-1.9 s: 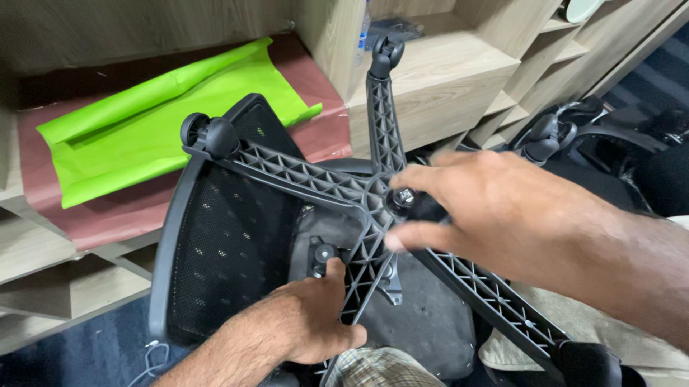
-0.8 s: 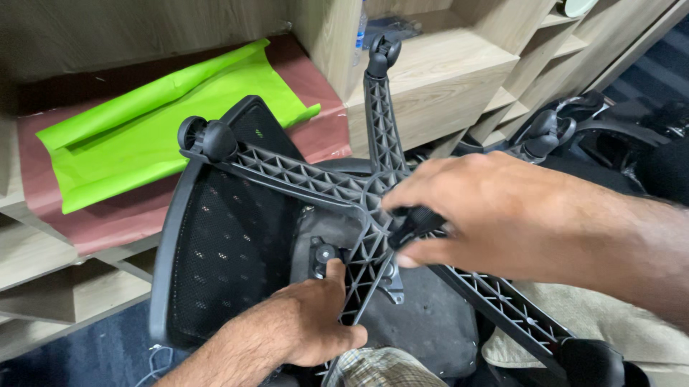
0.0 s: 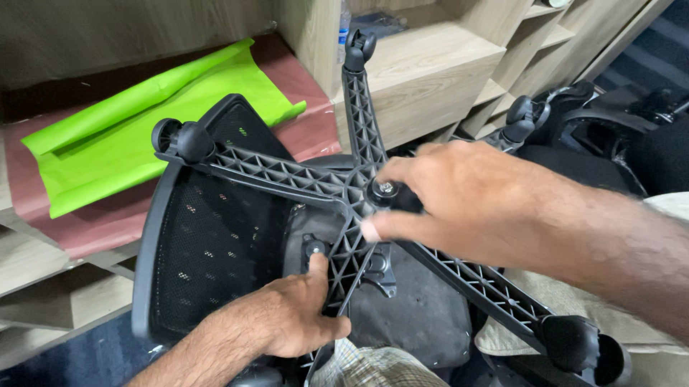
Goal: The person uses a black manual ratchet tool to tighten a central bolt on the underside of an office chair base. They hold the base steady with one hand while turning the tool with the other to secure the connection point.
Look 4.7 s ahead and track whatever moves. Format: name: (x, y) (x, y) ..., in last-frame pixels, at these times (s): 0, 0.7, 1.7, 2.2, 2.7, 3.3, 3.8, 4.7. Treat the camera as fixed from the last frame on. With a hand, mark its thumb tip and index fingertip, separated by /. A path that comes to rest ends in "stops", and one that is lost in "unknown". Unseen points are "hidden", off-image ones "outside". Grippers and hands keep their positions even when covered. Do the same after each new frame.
black-handled screwdriver tool: (405, 204) (411, 200) (419, 198) (418, 182) (423, 203) (424, 207) (413, 197) (434, 159)
left hand: (347, 322)/(308, 253) (357, 321)/(311, 251) (366, 321)/(316, 250) (347, 327)/(305, 250) (355, 333)/(307, 255) (359, 326)/(309, 259) (360, 325)/(311, 259) (357, 322)/(312, 267)
right hand: (390, 228)/(403, 184) (391, 232)/(398, 167) (382, 215)/(361, 172) (404, 204)/(404, 174) (420, 206)/(417, 193) (414, 236)/(375, 181) (409, 207)/(430, 189) (414, 168)/(403, 153)

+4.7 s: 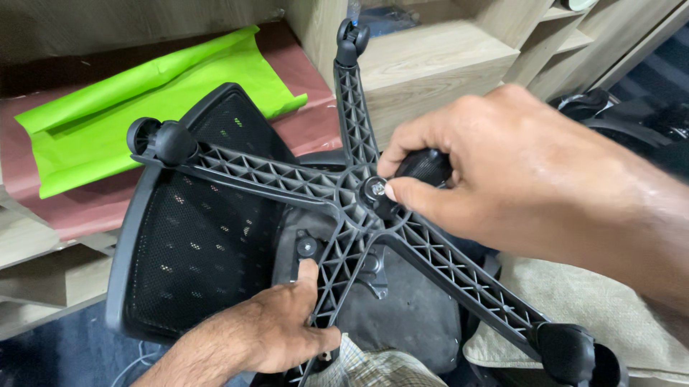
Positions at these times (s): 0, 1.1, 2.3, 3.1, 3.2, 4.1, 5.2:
black-handled screwdriver tool: (415, 178) (400, 205) (397, 206) (394, 202) (379, 207) (387, 195) (392, 199)
left hand: (333, 332)/(295, 271) (338, 335)/(292, 256) stops
right hand: (393, 188)/(385, 169) (381, 226)/(365, 185) (383, 223)/(387, 203) (377, 218)/(385, 198) (359, 226)/(330, 177) (377, 211)/(389, 204) (395, 210)/(395, 196)

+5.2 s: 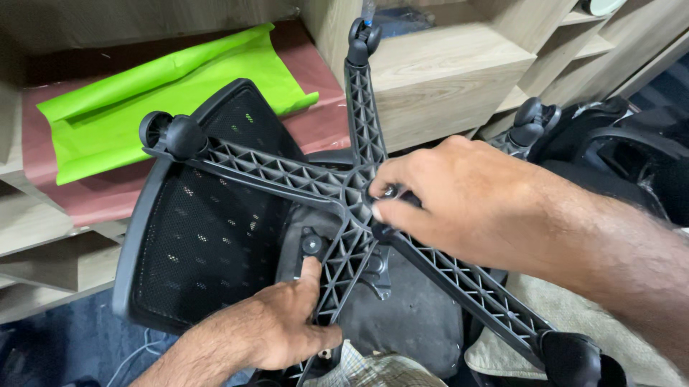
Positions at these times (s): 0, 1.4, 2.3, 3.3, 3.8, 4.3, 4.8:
black-handled screwdriver tool: (399, 202) (402, 187) (385, 201) (377, 206) (385, 203) (390, 206) (389, 207)
right hand: (402, 214)/(403, 199) (378, 204)/(387, 175) (376, 223)/(395, 197) (350, 233)/(328, 173) (376, 211)/(376, 173) (369, 223)/(361, 196) (363, 232)/(344, 169)

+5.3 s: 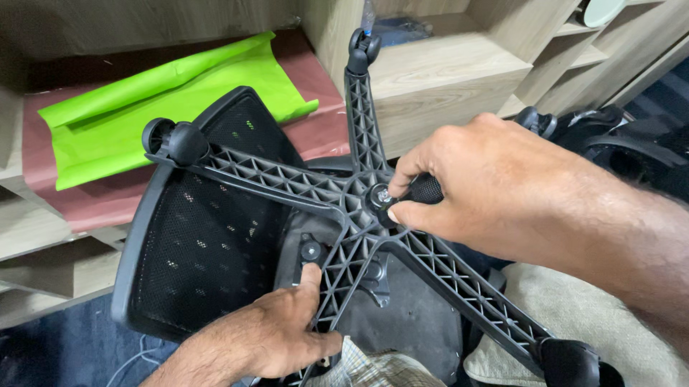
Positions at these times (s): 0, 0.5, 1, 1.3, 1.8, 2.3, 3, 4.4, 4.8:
black-handled screwdriver tool: (415, 195) (393, 209) (379, 199) (375, 193) (369, 188) (364, 189) (369, 190) (390, 200) (388, 189)
left hand: (338, 341)/(297, 265) (338, 343)/(299, 264) (336, 343)/(300, 267) (335, 345)/(298, 269) (318, 343)/(293, 281) (312, 342)/(292, 273) (320, 346)/(291, 283) (336, 343)/(299, 265) (336, 342)/(300, 263)
right hand: (402, 218)/(408, 191) (380, 229)/(363, 201) (353, 196)/(338, 183) (376, 184)/(401, 177) (356, 186)/(369, 183) (323, 188)/(334, 159) (339, 204)/(317, 161) (396, 189)/(419, 180) (397, 185)/(394, 175)

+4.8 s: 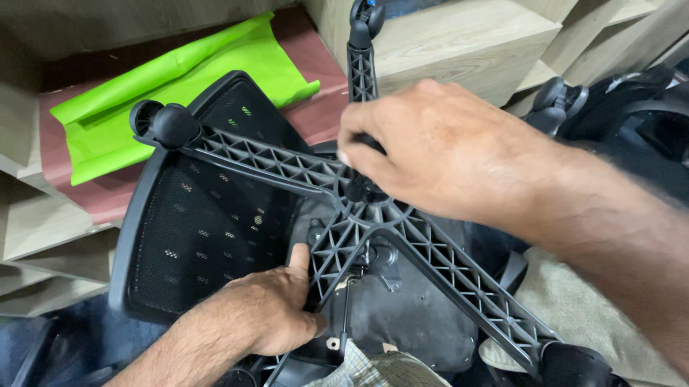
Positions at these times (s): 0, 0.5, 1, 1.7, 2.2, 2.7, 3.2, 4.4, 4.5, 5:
black-handled screwdriver tool: (365, 163) (360, 164) (367, 162) (366, 167) (402, 154) (415, 144) (415, 143) (389, 159) (386, 167) (390, 167)
right hand: (371, 158)/(373, 148) (333, 196)/(298, 127) (345, 165)/(372, 120) (356, 177)/(343, 151) (412, 168)/(385, 144) (437, 162)/(409, 139) (422, 159)/(396, 133) (354, 193)/(356, 124) (388, 167)/(409, 150) (377, 160)/(412, 148)

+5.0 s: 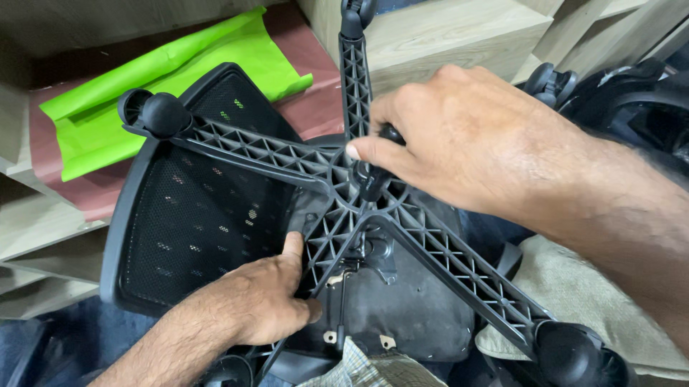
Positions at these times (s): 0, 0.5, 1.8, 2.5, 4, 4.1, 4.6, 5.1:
black-handled screwdriver tool: (381, 159) (388, 155) (389, 144) (419, 103) (305, 123) (290, 136) (253, 272) (235, 314)
black five-arm chair base with casters: (365, 176) (366, 176) (366, 177) (367, 174) (362, 177) (358, 179) (332, 190) (306, 190)
left hand: (315, 307)/(283, 229) (315, 307)/(282, 232) (311, 309)/(279, 232) (334, 314)/(287, 263) (225, 246)/(205, 198) (236, 269)/(218, 239) (244, 369)/(234, 305) outside/(252, 345)
right hand: (368, 152)/(402, 141) (386, 187)/(375, 154) (350, 181)/(356, 121) (417, 126)/(400, 93) (318, 122)/(364, 134) (295, 137)/(329, 117) (251, 286)/(239, 243) (233, 343)/(230, 294)

